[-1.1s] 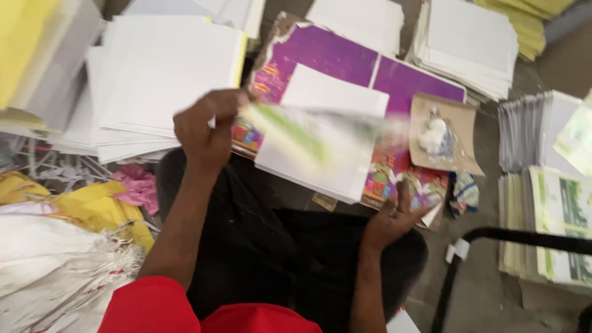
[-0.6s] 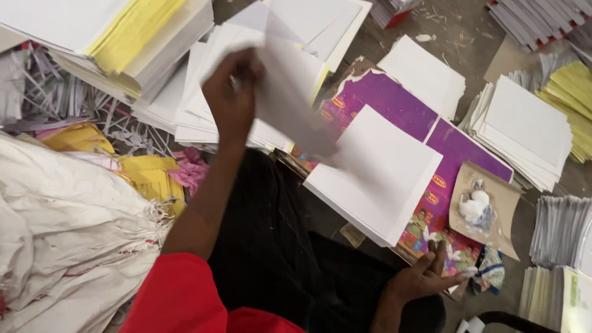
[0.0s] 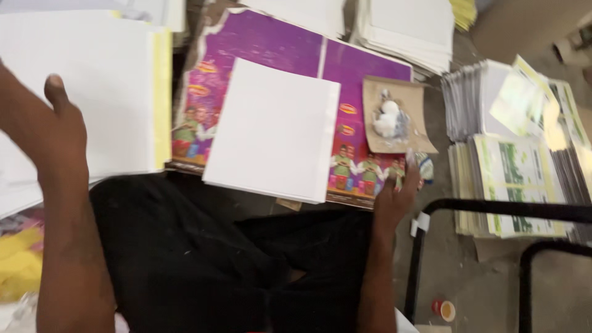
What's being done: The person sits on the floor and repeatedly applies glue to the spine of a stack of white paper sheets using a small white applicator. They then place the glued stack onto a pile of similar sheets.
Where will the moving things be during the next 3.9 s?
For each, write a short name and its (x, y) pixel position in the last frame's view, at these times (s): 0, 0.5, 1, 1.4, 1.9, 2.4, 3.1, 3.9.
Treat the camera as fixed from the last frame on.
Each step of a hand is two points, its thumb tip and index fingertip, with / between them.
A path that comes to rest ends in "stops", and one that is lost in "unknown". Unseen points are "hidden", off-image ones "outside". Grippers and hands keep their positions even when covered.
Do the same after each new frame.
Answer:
left hand: (59, 96)/(9, 69) (142, 138)/(127, 113) (214, 138)/(223, 116) (307, 131)/(309, 126) (304, 135)/(308, 124) (301, 133)/(306, 125) (317, 138)/(302, 126) (313, 141)/(305, 138)
right hand: (394, 176)/(407, 160) (404, 139)/(390, 123) (405, 150)/(405, 130) (356, 113)/(349, 98) (347, 100)/(333, 80) (335, 140)/(318, 129) (337, 210)/(307, 198) (344, 185)/(352, 165)

